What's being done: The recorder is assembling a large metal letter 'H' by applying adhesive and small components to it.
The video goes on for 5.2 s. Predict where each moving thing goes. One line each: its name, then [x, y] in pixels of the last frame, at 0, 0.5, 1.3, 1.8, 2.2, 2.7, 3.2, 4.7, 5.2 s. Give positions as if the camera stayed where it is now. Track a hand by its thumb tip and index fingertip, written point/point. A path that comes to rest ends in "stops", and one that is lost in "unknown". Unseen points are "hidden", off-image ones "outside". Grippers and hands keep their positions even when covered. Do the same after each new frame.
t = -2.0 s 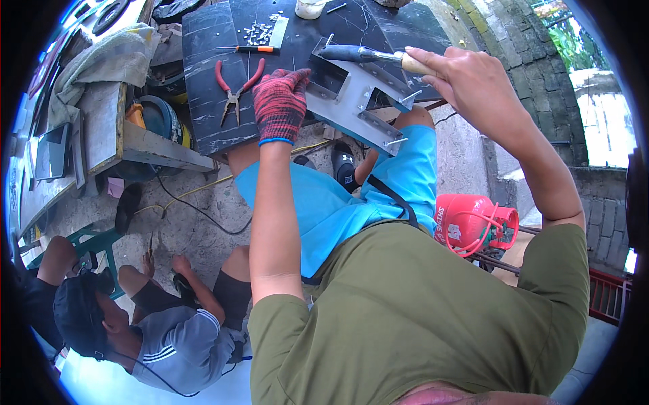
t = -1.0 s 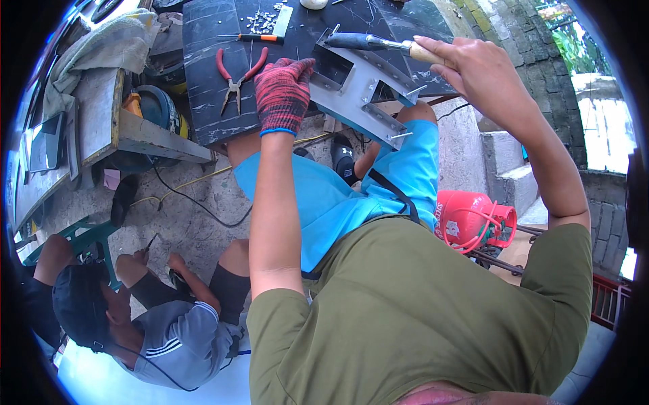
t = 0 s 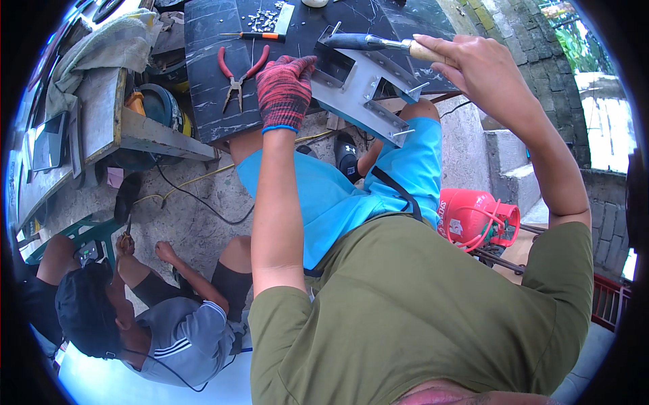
metal letter H: [363, 84] [363, 83] [360, 86] [357, 80] [353, 86] [359, 84] [356, 85] [339, 84] [351, 70]
wooden-handled soldering iron: [398, 45] [397, 44] [420, 37] [455, 18] [423, 18] [414, 17] [418, 16] [426, 19] [426, 19]
left hand: [312, 69]/[314, 61] [309, 69]/[313, 60] [304, 70]/[310, 61] [293, 76]/[303, 64] [300, 71]/[303, 62] [300, 70]/[302, 61] [297, 67]/[299, 61] [283, 118]/[286, 124] [279, 49]/[268, 57]
right hand: [443, 64]/[423, 37] [438, 62]/[419, 32] [461, 62]/[448, 32] [471, 41]/[474, 31] [431, 31]/[433, 25] [421, 30]/[424, 24] [419, 28]/[425, 23] [409, 124]/[411, 119] [407, 124]/[410, 119]

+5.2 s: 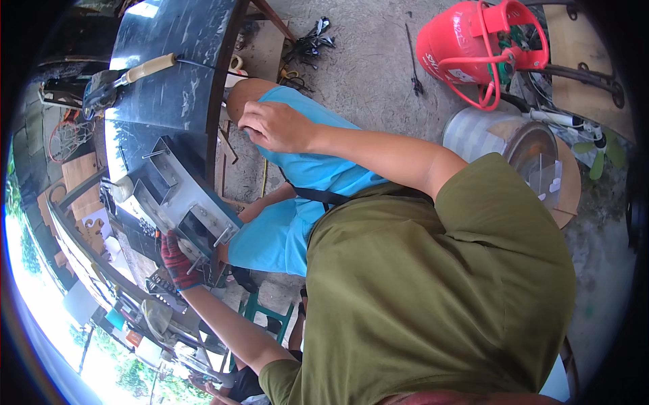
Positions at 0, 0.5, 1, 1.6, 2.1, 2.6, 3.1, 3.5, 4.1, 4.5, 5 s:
metal letter H: [180, 199] [177, 190] [184, 184] stops
white plastic bottle: hidden hidden hidden hidden hidden [320, 46] [188, 129] [177, 265] [191, 288] stops
thin metal stirring strip: [112, 186] [112, 186] [112, 186] [112, 186] [115, 183] [104, 179] [104, 179] [104, 179] [114, 163] [105, 178] [104, 176]
left hand: [165, 234]/[172, 226] [159, 211]/[159, 206] [177, 210]/[167, 198] [143, 194]/[109, 205] [133, 179]/[108, 200] [143, 203]/[115, 230] [265, 174]/[158, 156] [193, 255]/[169, 267] [198, 272]/[186, 285] [197, 274]/[187, 284] [202, 270]/[188, 284]
right hand: [251, 132]/[246, 128] [276, 53]/[276, 50] [263, 74]/[261, 63] [277, 70]/[274, 59] [286, 71]/[282, 58] [320, 54]/[319, 29] [222, 155]/[172, 108] [141, 248]/[110, 224] [102, 160]/[103, 154] [92, 175]/[89, 171] [97, 169]/[93, 165]

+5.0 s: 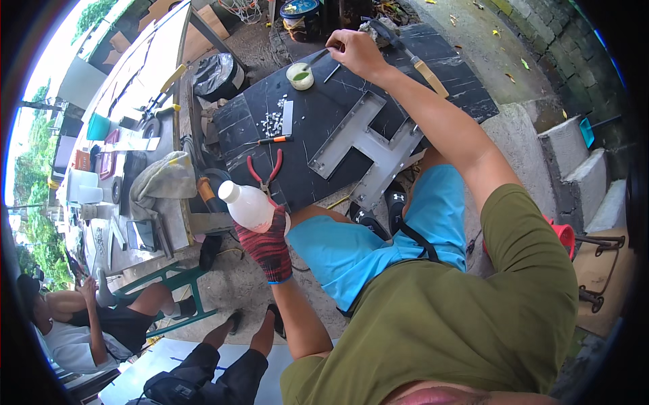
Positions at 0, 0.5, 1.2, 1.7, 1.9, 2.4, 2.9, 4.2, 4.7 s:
white plastic bottle: [248, 207] [248, 208] [246, 210] [260, 186] [273, 171] [390, 107] [454, 51] [442, 67] [442, 67]
thin metal stirring strip: [317, 59] [331, 44] [346, 53] [352, 55] [355, 56] [368, 62] stops
left hand: [284, 207]/[244, 199] [280, 207]/[243, 202] [277, 212]/[236, 207] [294, 196]/[251, 182] [308, 183]/[262, 167] [399, 128]/[350, 97] [360, 194]/[345, 177] [291, 171]/[288, 154] [311, 171]/[304, 157]
right hand: [330, 50]/[331, 45] [350, 44]/[352, 41] [356, 57]/[360, 60] [320, 64]/[336, 63] [299, 116]/[313, 90] [383, 151]/[375, 96] [442, 44]/[455, 32] [475, 106]/[474, 101] [418, 178]/[418, 173]

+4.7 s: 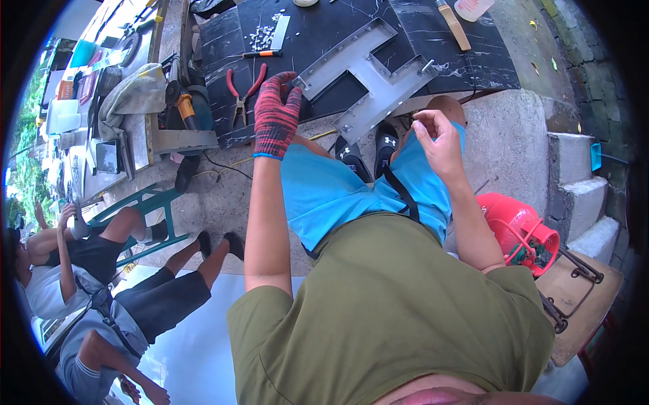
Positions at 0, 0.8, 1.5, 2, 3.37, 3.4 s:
metal letter H: [366, 73] [370, 69] [374, 66] [383, 73] [368, 74] [367, 75]
left hand: [298, 91]/[292, 75] [298, 82]/[299, 75] [289, 67]/[289, 56] [294, 39]/[285, 25] [321, 52]/[318, 45] [315, 51]/[314, 45]
right hand: [417, 123]/[418, 118] [403, 140]/[405, 137] [406, 94]/[406, 110] [406, 99]/[407, 113] [391, 103]/[397, 125] [392, 104]/[397, 126]

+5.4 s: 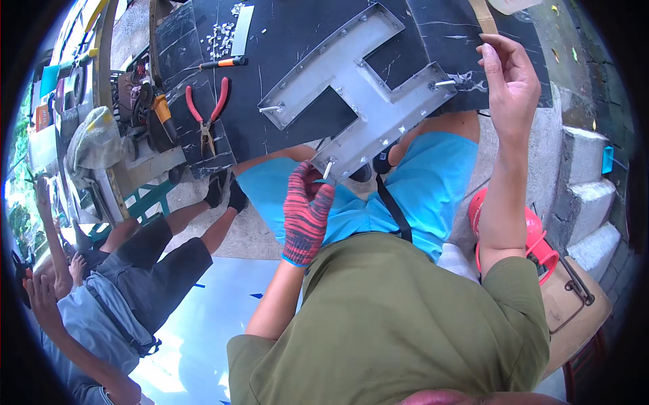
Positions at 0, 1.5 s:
metal letter H: [358, 89] [368, 106]
right hand: [486, 47]/[484, 38] [386, 19]/[373, 13]

